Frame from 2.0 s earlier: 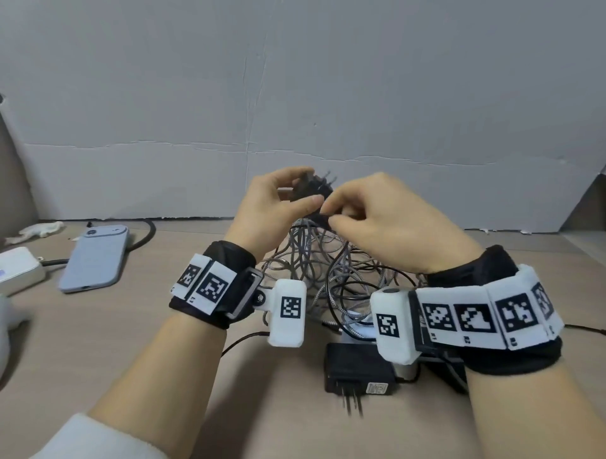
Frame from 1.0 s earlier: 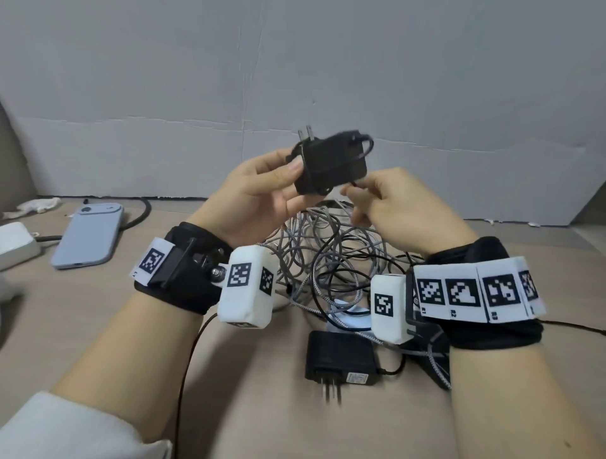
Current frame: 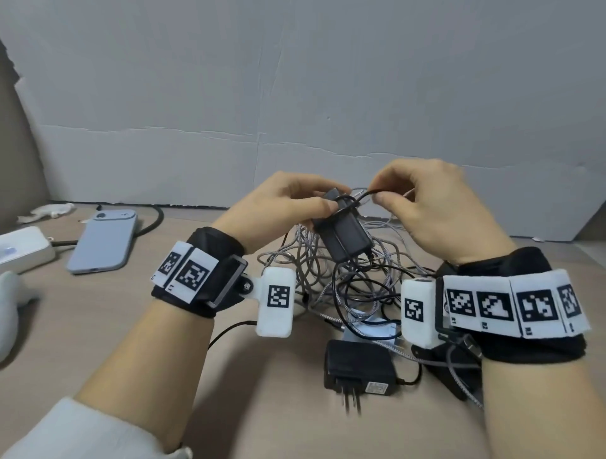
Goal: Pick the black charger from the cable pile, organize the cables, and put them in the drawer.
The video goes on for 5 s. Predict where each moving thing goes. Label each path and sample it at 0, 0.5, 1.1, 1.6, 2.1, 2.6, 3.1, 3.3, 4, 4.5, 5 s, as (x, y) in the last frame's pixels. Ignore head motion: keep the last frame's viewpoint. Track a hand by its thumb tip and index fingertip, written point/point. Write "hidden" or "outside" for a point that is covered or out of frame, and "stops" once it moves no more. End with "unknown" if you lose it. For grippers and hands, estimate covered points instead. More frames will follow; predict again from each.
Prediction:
black charger with cord: (342, 229) (344, 147) (330, 198) (348, 213) (331, 153) (336, 199) (354, 183) (359, 178) (350, 192) (346, 196) (339, 207)
left hand: (335, 207)/(351, 195) (311, 153)/(331, 153) (320, 187)/(322, 163) (328, 198)/(342, 183) (305, 154)/(310, 148) (331, 189)/(320, 169) (334, 178)/(334, 167) (330, 203)/(349, 179) (341, 202)/(345, 191) (336, 202)/(337, 197) (327, 201)/(325, 198)
right hand: (377, 192)/(368, 195) (344, 220)/(340, 215) (355, 185)/(348, 185) (371, 195)/(349, 195) (343, 219)/(336, 229) (331, 221)/(345, 183) (331, 204)/(364, 167) (337, 195)/(378, 158) (342, 194)/(357, 159) (347, 199)/(347, 189) (359, 189)/(363, 194)

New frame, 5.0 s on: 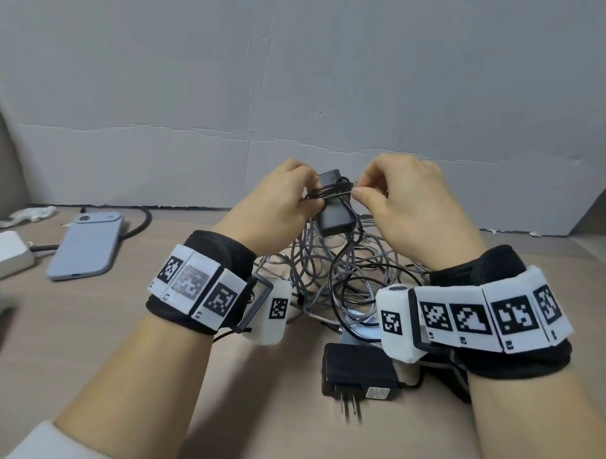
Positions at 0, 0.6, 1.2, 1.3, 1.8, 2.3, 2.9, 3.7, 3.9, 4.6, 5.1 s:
black charger with cord: (333, 203) (351, 213) (347, 220) (346, 221) (345, 218) (329, 196) (323, 188) (345, 187) (341, 199) (359, 212) (468, 204)
left hand: (320, 197)/(319, 193) (337, 201)/(332, 200) (336, 203)/(339, 204) (337, 202)/(340, 201) (335, 195)/(340, 194) (330, 179)/(314, 187) (317, 173)/(309, 158) (346, 178)/(330, 148) (325, 169)/(336, 179) (335, 202)/(353, 184) (424, 161)/(435, 161)
right hand: (354, 183)/(358, 188) (347, 161)/(346, 168) (353, 165)/(351, 169) (354, 171)/(355, 174) (360, 184)/(353, 185) (321, 204)/(344, 194) (352, 183)/(351, 198) (370, 158)/(365, 157) (355, 169)/(350, 168) (356, 156)/(361, 181) (451, 166)/(465, 172)

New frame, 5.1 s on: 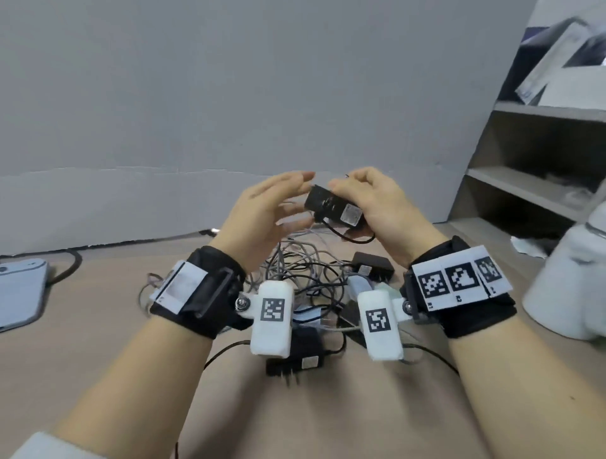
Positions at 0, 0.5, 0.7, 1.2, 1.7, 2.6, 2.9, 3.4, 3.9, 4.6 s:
black charger with cord: (335, 207) (559, 281) outside outside outside outside outside hidden hidden hidden
left hand: (306, 182)/(317, 181) (520, 253)/(522, 262) outside outside outside outside outside (544, 273)/(545, 288) (310, 254)/(310, 254) (318, 279)/(310, 280)
right hand: (325, 183)/(337, 186) (526, 282)/(521, 236) outside outside outside outside outside (578, 306)/(586, 311) (361, 250)/(339, 242) (350, 244)/(350, 247)

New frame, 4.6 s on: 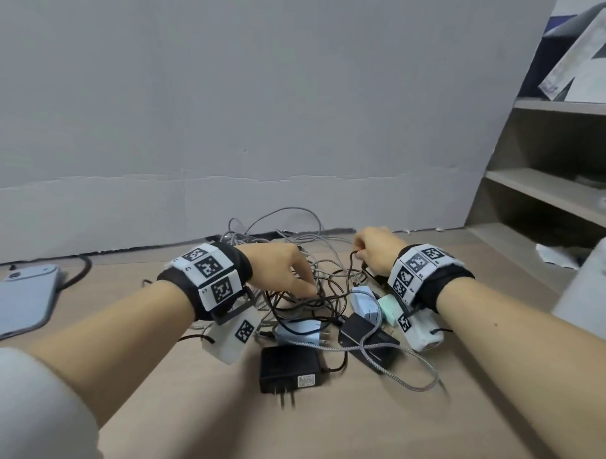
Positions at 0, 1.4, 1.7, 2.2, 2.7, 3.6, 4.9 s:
black charger with cord: hidden (358, 263) (332, 248) (362, 231) (330, 227) (342, 185) (307, 187)
tangle of grey cables: (270, 284) (270, 284) (270, 284) (236, 281) (244, 274) (239, 294) (261, 297)
left hand: (318, 291)/(311, 290) (301, 168)/(310, 189) (292, 182)/(288, 173) (245, 253)/(246, 253) (271, 195)/(271, 202) (267, 248)/(255, 269) (294, 174)/(298, 180)
right hand: (356, 253)/(356, 255) (299, 234)/(316, 246) (311, 221)/(308, 231) (344, 204)/(345, 207) (287, 191)/(290, 195) (343, 148)/(350, 152) (337, 171)/(341, 189)

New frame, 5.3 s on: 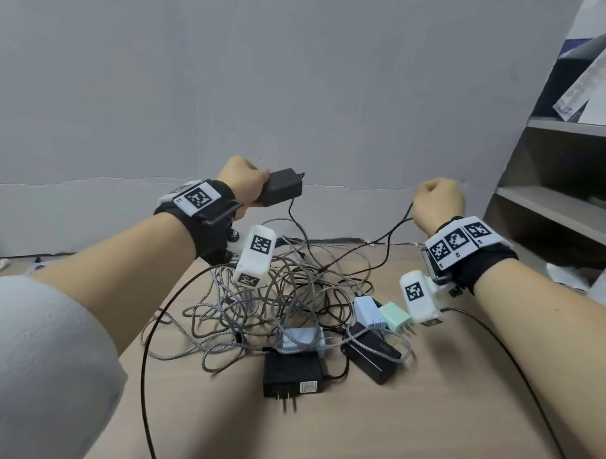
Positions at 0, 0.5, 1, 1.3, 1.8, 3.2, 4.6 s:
black charger with cord: (278, 187) (326, 178) (274, 176) (260, 197) (290, 227) (275, 225) (286, 229)
left hand: (267, 172)/(268, 184) (318, 147)/(330, 146) (255, 151)/(264, 154) (248, 173)/(256, 189) (298, 230)/(294, 205) (284, 210)/(273, 216) (289, 226)/(286, 214)
right hand: (425, 197)/(413, 197) (377, 193)/(395, 172) (348, 189)/(347, 198) (355, 193)/(354, 200) (303, 230)/(304, 239) (316, 192)/(312, 196) (296, 210)/(306, 218)

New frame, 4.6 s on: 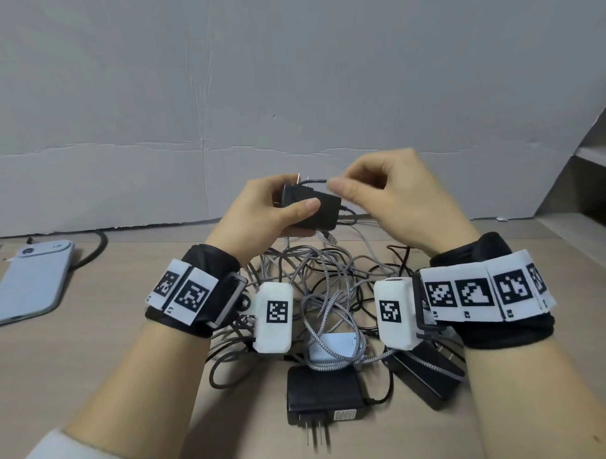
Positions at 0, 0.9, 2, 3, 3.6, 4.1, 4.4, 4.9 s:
black charger with cord: (312, 207) (316, 173) (333, 228) (314, 209) (333, 208) (329, 154) (309, 179) (318, 220)
left hand: (315, 204)/(310, 187) (306, 169)/(306, 165) (318, 207)/(334, 188) (318, 196)/(316, 175) (310, 181)/(327, 172) (298, 159)/(304, 152) (300, 168)/(286, 157) (315, 199)/(321, 183)
right hand: (326, 182)/(340, 193) (319, 225)/(310, 226) (354, 186)/(341, 188) (330, 205)/(309, 208) (344, 181)/(339, 195) (324, 221)/(313, 226) (314, 234)/(307, 246) (343, 164)/(339, 169)

